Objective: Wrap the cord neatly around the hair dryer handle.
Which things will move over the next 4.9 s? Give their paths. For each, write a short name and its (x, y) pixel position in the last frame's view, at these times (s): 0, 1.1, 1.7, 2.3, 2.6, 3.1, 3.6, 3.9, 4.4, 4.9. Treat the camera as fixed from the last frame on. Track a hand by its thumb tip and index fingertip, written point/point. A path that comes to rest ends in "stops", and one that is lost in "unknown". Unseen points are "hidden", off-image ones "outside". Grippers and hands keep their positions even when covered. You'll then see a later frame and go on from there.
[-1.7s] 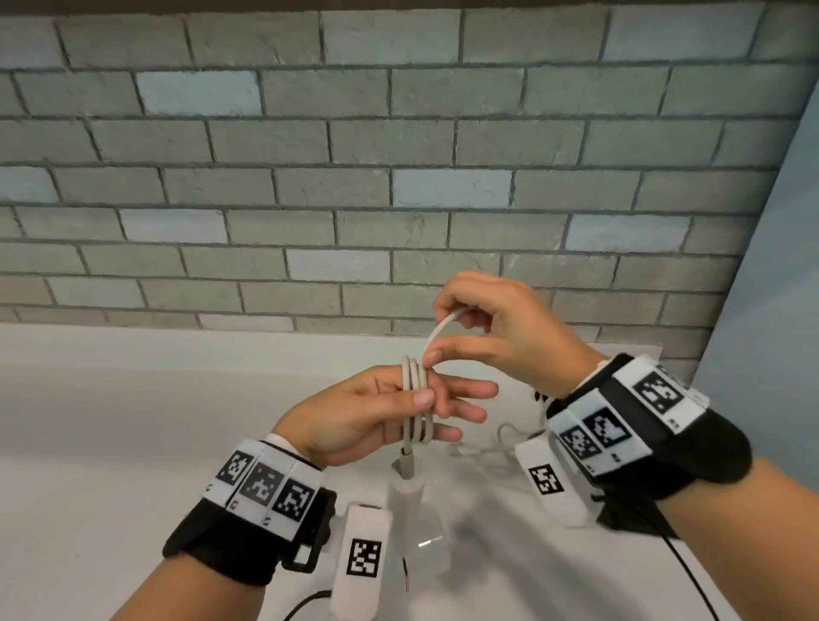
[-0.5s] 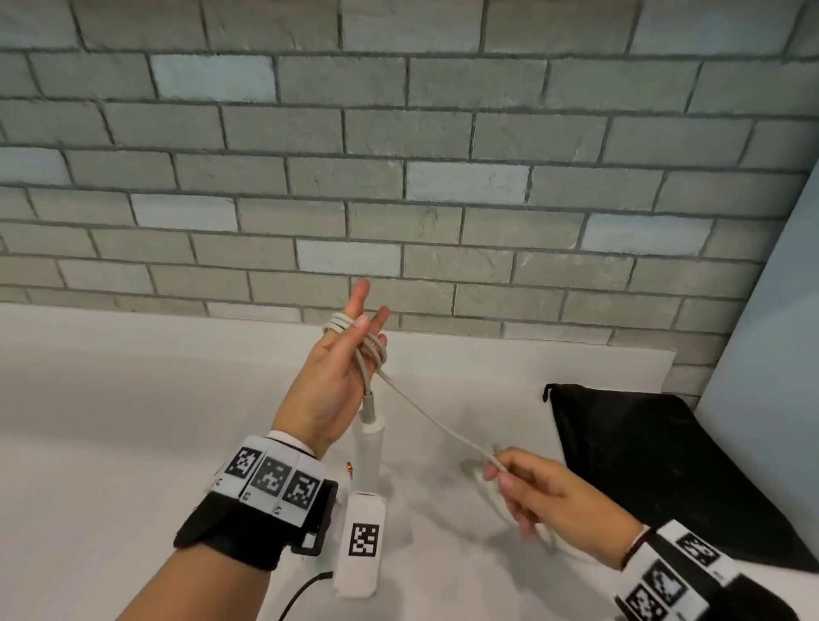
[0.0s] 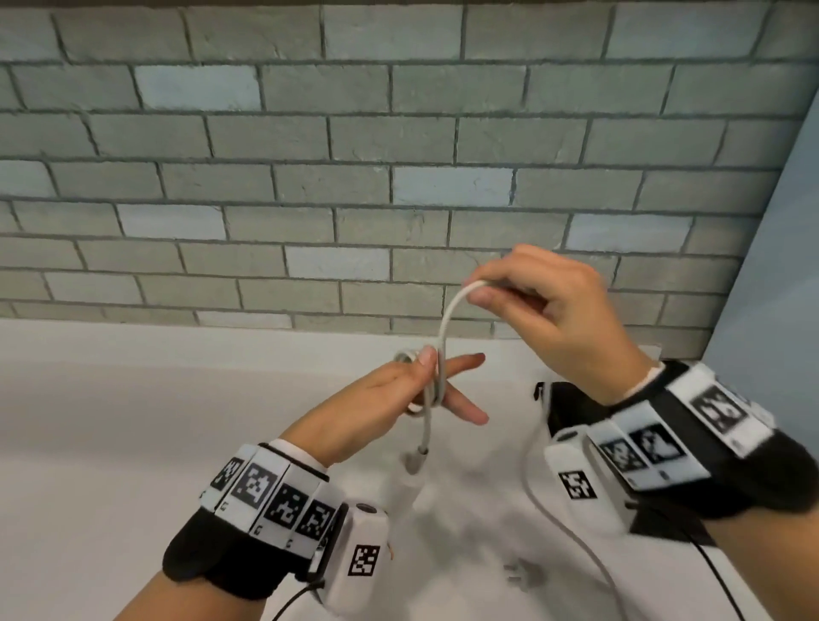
white hair dryer with cord: (409, 484) (358, 451) (403, 512) (416, 473) (423, 465) (420, 459) (408, 450) (403, 448) (398, 445) (396, 439)
left hand: (435, 342)/(488, 405) (358, 315)/(386, 309) (451, 393)/(442, 415) (429, 350)/(428, 374) (435, 344)/(452, 362) (443, 333)/(458, 347) (419, 322)/(426, 344) (410, 321)/(417, 340) (385, 324)/(384, 342) (377, 317)/(384, 330)
right hand: (470, 288)/(465, 286) (419, 433)/(400, 427) (419, 372)/(410, 382) (470, 361)/(462, 356) (459, 358)/(445, 357) (446, 371)/(439, 341) (477, 373)/(472, 380) (485, 396)/(485, 406) (556, 437)/(555, 458) (591, 436)/(580, 452)

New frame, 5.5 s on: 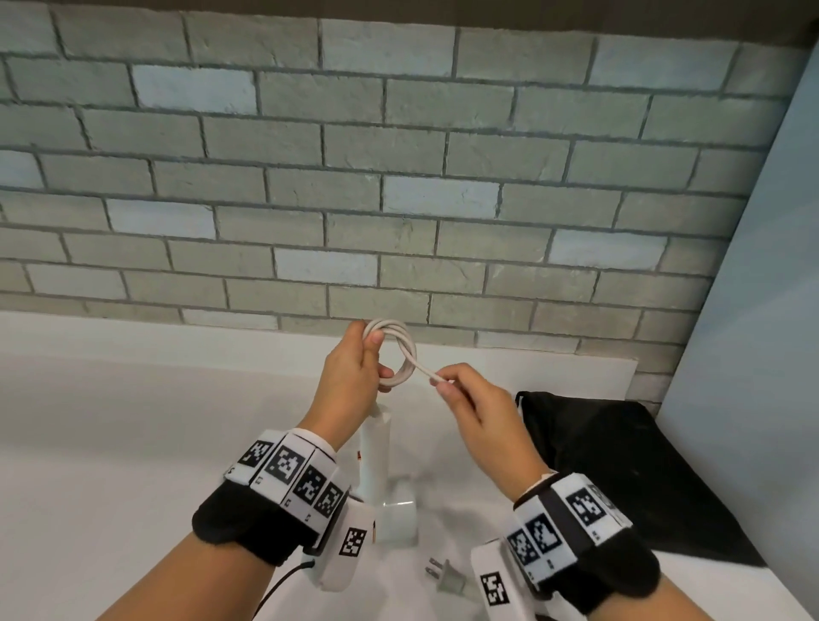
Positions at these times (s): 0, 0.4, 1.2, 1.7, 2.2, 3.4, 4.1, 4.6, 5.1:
white hair dryer with cord: (375, 448) (389, 460) (398, 466) (396, 457) (389, 452) (393, 460) (412, 471) stops
left hand: (378, 325)/(386, 340) (391, 334)/(406, 353) (407, 338)/(417, 348) (402, 325)/(410, 340) (383, 318)/(397, 327) (391, 319)/(408, 329) (445, 343)/(458, 359) (434, 340)/(446, 367) (434, 342)/(445, 356)
right hand: (438, 382)/(430, 382) (439, 373)/(420, 368) (414, 383)/(419, 350) (444, 401)/(449, 401) (485, 407)/(467, 424) (509, 433)/(490, 456) (444, 385)/(463, 405) (460, 340)/(454, 370) (448, 370)/(446, 369)

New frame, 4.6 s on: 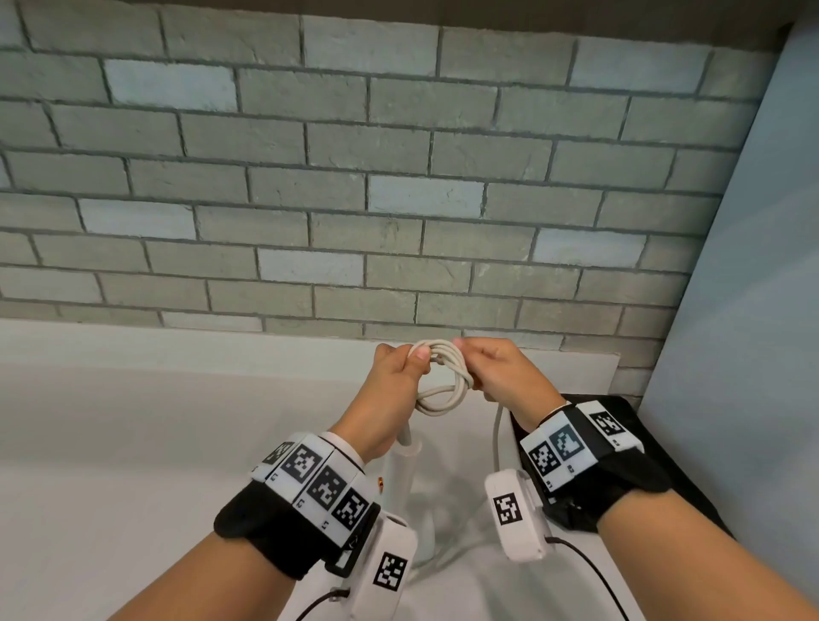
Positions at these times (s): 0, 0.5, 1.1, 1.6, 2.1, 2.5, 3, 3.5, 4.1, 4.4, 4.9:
left hand: (422, 340)/(435, 366) (422, 342)/(433, 356) (424, 339)/(433, 364) (431, 337)/(437, 369) (436, 376)/(440, 362) (434, 376)/(440, 364) (429, 363)/(425, 367) (411, 351)/(406, 361) (413, 343)/(407, 360) (407, 335)/(419, 346) (402, 342)/(402, 367)
right hand: (447, 339)/(442, 370) (436, 369)/(434, 368) (444, 372)/(448, 376) (446, 363)/(437, 347) (449, 359)/(458, 369) (456, 348)/(462, 378) (500, 362)/(493, 334) (532, 298)/(538, 322) (567, 264)/(562, 197) (575, 270)/(571, 202) (535, 403)/(523, 381)

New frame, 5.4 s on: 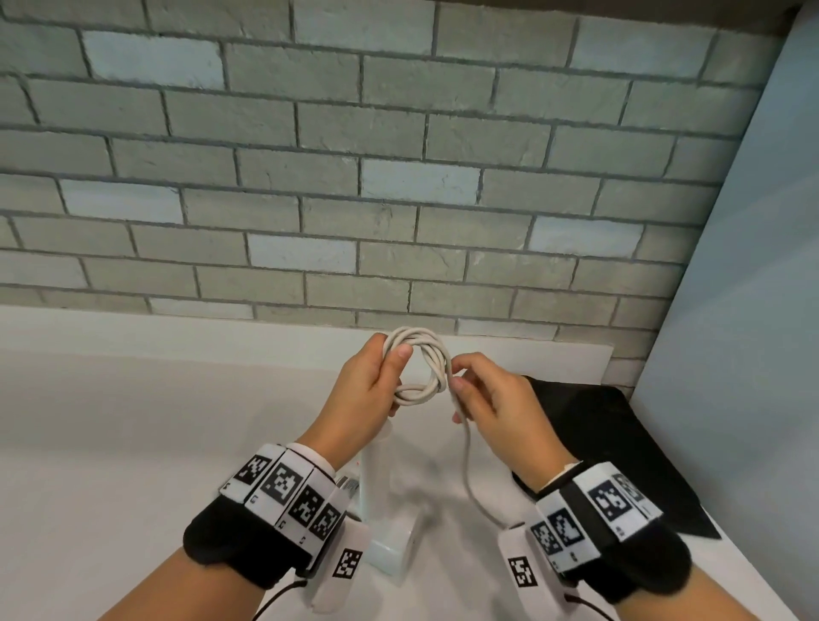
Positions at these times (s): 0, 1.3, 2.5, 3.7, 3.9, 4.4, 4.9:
white hair dryer with cord: (376, 466) (387, 488) (395, 451) (402, 459) (409, 463) (413, 471) (414, 473)
left hand: (406, 341)/(405, 365) (416, 346)/(403, 362) (401, 327)/(406, 346) (401, 335)/(411, 354) (405, 338)/(416, 358) (413, 342)/(426, 346) (433, 344)/(446, 349)
right hand: (451, 378)/(442, 375) (435, 400)/(448, 379) (545, 381)/(511, 380) (474, 396)/(460, 404) (454, 391)/(442, 395) (442, 358)/(443, 341) (436, 363)/(422, 348)

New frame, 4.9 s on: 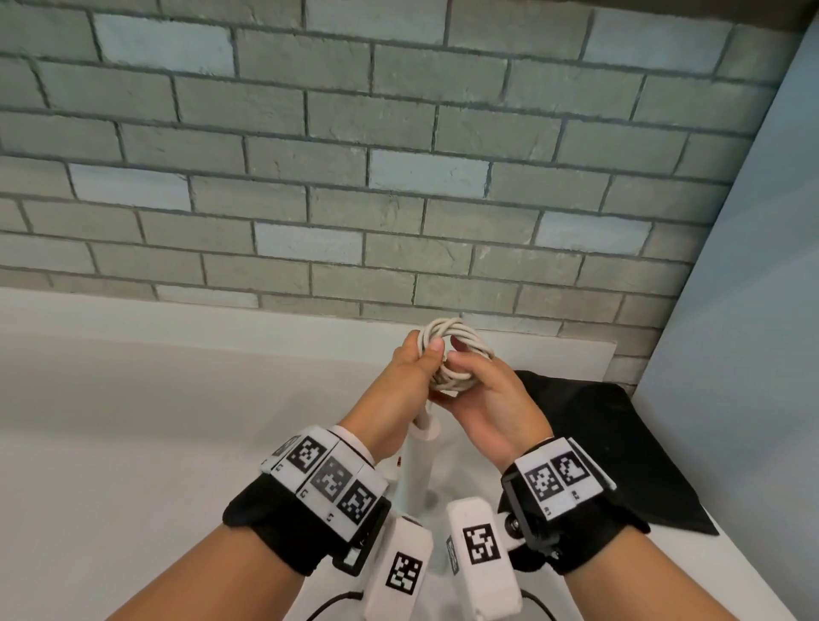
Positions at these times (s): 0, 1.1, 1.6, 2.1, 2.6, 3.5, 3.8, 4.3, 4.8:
white hair dryer with cord: (417, 461) (423, 449) (427, 446) (433, 448) (440, 462) (441, 456) (438, 461) (431, 455) (432, 453)
left hand: (439, 334)/(451, 341) (431, 316)/(448, 321) (431, 322)/(442, 325) (439, 320)/(453, 330) (466, 331)/(479, 358) (465, 332)/(479, 336) (461, 335)/(466, 358) (460, 342)/(455, 351) (464, 337)/(456, 345)
right hand: (442, 353)/(428, 339) (511, 378)/(466, 351) (557, 337)/(513, 327) (487, 403)/(461, 414) (467, 372)/(476, 390) (483, 360)/(481, 351) (467, 398)/(476, 377) (463, 373)/(484, 380) (496, 321)/(491, 335)

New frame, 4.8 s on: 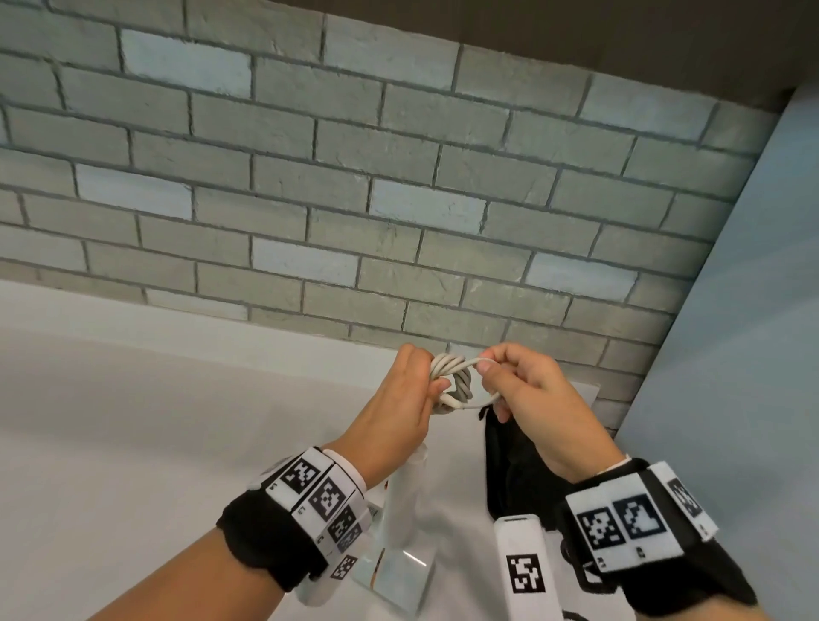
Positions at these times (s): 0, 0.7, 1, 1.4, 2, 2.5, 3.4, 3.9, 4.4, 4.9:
left hand: (446, 371)/(438, 378) (450, 364)/(444, 374) (443, 362)/(436, 378) (441, 370)/(441, 389) (446, 370)/(453, 382) (446, 361)/(454, 372) (410, 350)/(418, 371) (430, 366)/(444, 378) (443, 370)/(450, 391) (433, 362)/(436, 387)
right hand: (479, 358)/(473, 372) (510, 343)/(488, 365) (487, 364)/(478, 355) (544, 346)/(527, 338) (506, 361)/(498, 353) (466, 362)/(440, 365) (454, 462)/(453, 442) (449, 429)/(425, 420) (444, 420)/(431, 389) (452, 424)/(460, 382)

